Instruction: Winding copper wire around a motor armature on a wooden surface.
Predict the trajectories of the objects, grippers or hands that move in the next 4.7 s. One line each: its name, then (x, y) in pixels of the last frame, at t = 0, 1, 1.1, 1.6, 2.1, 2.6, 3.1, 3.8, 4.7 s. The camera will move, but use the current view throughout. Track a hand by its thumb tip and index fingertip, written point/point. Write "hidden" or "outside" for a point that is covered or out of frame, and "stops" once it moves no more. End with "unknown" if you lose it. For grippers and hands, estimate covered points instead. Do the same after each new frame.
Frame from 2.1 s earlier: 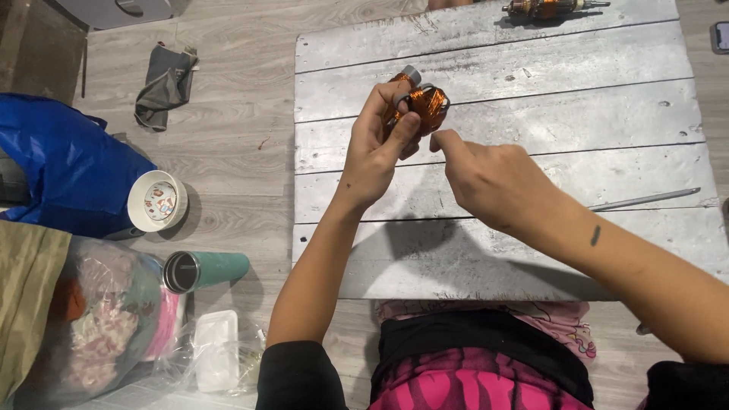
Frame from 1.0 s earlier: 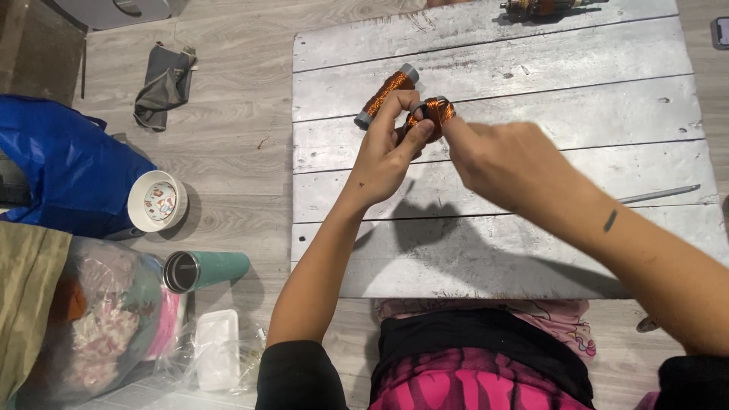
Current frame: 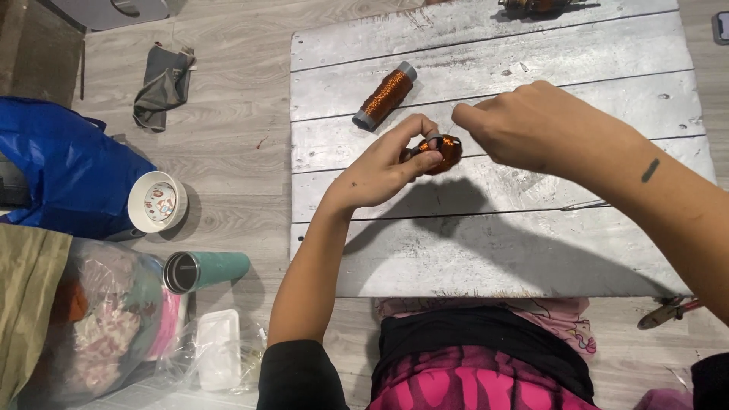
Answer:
round metal frame wound with copper wire: (436, 154) (426, 110) (434, 123) (434, 147) (434, 120) (445, 117) (446, 168) (431, 122) (406, 99)
left hand: (440, 156)/(435, 151) (407, 108)/(409, 103) (416, 117)/(426, 107) (442, 149)/(433, 146) (431, 119)/(429, 119) (431, 115)/(430, 113) (448, 166)/(446, 163) (435, 121)/(427, 124) (417, 101)/(405, 86)
right hand: (482, 127)/(487, 125) (459, 157)/(450, 157) (463, 149)/(456, 150) (489, 117)/(503, 116) (454, 151)/(462, 150) (462, 160)/(459, 161) (484, 143)/(482, 142) (450, 134)/(454, 137) (535, 85)/(492, 50)

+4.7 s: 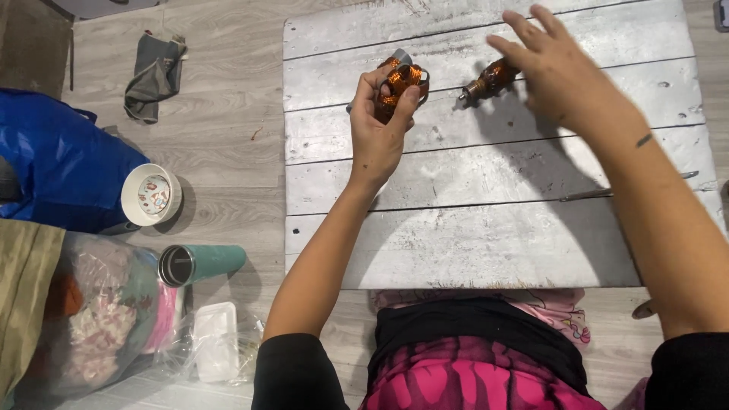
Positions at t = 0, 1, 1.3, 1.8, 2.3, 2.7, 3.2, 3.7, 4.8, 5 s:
round metal frame wound with copper wire: (403, 89) (336, 63) (259, 57) (205, 71) (199, 81) (179, 80) (123, 100) (52, 122) (2, 123) outside
motor armature with steel shaft: (497, 77) (556, 67) (565, 75) (567, 78) (574, 52) stops
left hand: (415, 91)/(402, 76) (338, 63)/(332, 65) (259, 52)/(256, 48) (191, 73)/(197, 69) (180, 73)/(184, 91) (162, 68)/(165, 96) (114, 99)/(112, 105) (33, 122)/(46, 134) outside outside
right hand: (537, 73)/(493, 37) (576, 76)/(553, 50) (597, 81)/(580, 56) (607, 84)/(582, 60) (267, 107)/(268, 87) (349, 89)/(340, 95) (492, 89)/(481, 81) (482, 81)/(470, 76) (539, 186)/(533, 183) (569, 200)/(555, 138)

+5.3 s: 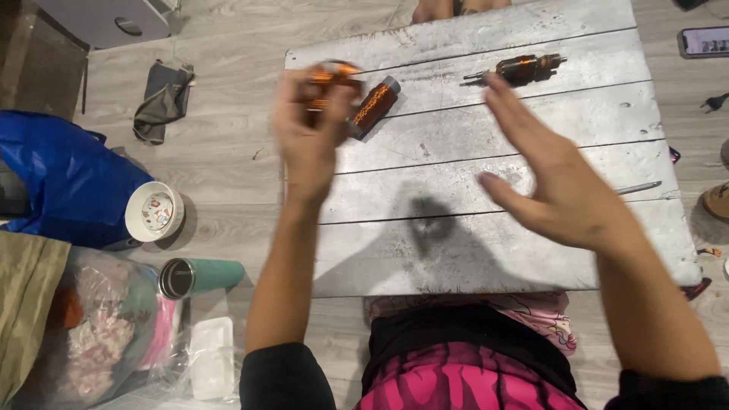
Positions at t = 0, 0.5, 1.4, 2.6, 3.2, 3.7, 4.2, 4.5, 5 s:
round metal frame wound with copper wire: (331, 91) (426, 108) (445, 168) (444, 144) (438, 141) (463, 181) (453, 169) (459, 154) (453, 185)
left hand: (339, 94)/(329, 73) (438, 104)/(415, 108) (459, 178)/(443, 167) (455, 159)/(437, 143) (444, 154)/(426, 140) (449, 175)/(466, 160) (454, 171)/(451, 167) (443, 152)/(445, 147) (455, 189)/(452, 185)
right hand: (485, 183)/(483, 90) (449, 154)/(441, 162) (497, 184)/(491, 182) (466, 202)/(460, 203) (470, 217)/(456, 221) (468, 205)/(465, 210) (477, 193)/(480, 197) (466, 203)/(459, 206) (491, 173)/(496, 178)

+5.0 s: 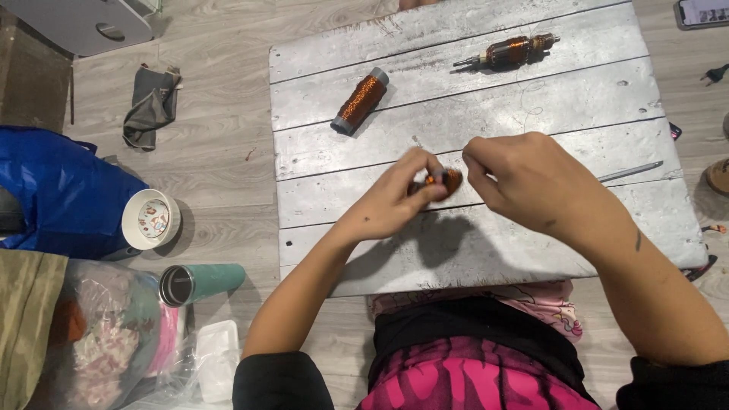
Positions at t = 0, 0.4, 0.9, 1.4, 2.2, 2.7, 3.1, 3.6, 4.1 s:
round metal frame wound with copper wire: (440, 182) (438, 139) (420, 178) (420, 146) (420, 135) (423, 191) (429, 146) (419, 127) (389, 109)
left hand: (441, 186)/(438, 182) (422, 145)/(421, 141) (426, 185)/(420, 181) (407, 150)/(410, 143) (406, 137)/(408, 132) (424, 191)/(419, 188) (428, 148)/(426, 148) (394, 130)/(396, 126) (356, 114)/(366, 98)
right hand: (475, 168)/(481, 173) (449, 183)/(448, 193) (452, 170)/(464, 172) (436, 188)/(437, 193) (441, 187)/(437, 192) (461, 168)/(463, 173) (453, 184)/(445, 186) (447, 187)/(437, 194) (445, 203)/(432, 197)

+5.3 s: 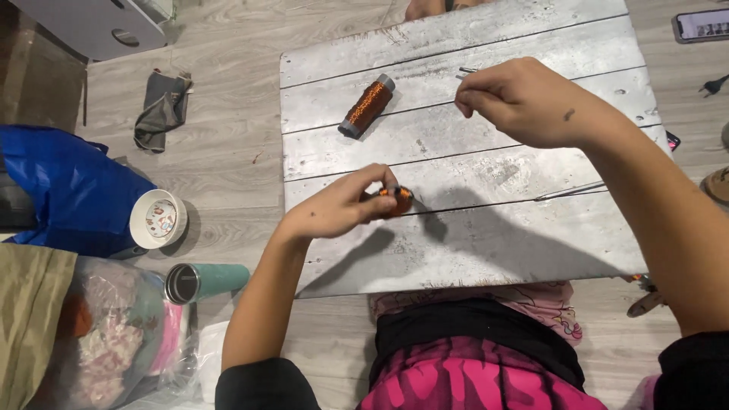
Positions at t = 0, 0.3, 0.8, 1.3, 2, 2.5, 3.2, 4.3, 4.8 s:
round metal frame wound with copper wire: (392, 202) (372, 148) (382, 126) (428, 184) (423, 142) (449, 154) (435, 165) (424, 182) (416, 161)
left hand: (394, 198)/(388, 198) (371, 142)/(372, 143) (375, 119)/(375, 119) (409, 172)/(419, 164) (430, 146)/(422, 144) (432, 146)/(445, 133) (429, 164)/(429, 163) (427, 180)/(421, 183) (414, 159)/(412, 162)
right hand: (476, 95)/(457, 110) (453, 162)/(442, 166) (438, 204)/(430, 208) (443, 182)/(435, 191) (451, 170)/(448, 175) (458, 175)/(453, 180) (451, 204)/(448, 204) (457, 204)/(462, 212) (453, 197)/(446, 202)

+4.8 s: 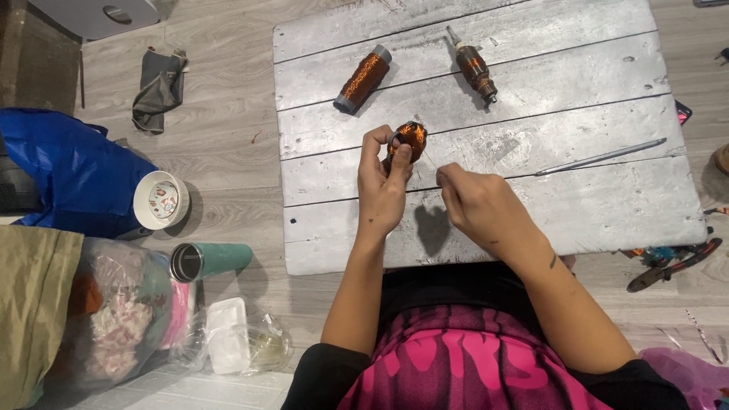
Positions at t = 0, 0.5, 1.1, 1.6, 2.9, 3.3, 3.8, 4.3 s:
round metal frame wound with copper wire: (408, 142) (395, 144) (386, 145) (367, 141) (315, 127) (332, 130) (318, 132) (316, 132)
left hand: (406, 140)/(404, 143) (414, 144)/(385, 153) (400, 144)/(373, 151) (375, 140)/(356, 145) (322, 122)/(301, 133) (338, 131)/(319, 132) (324, 127)/(305, 139) (321, 124)/(303, 138)
right hand: (448, 179)/(442, 184) (452, 178)/(443, 172) (458, 171)/(443, 176) (466, 172)/(451, 176) (453, 187)/(456, 150) (358, 157)/(360, 116) (366, 149)/(377, 158) (411, 153)/(417, 166)

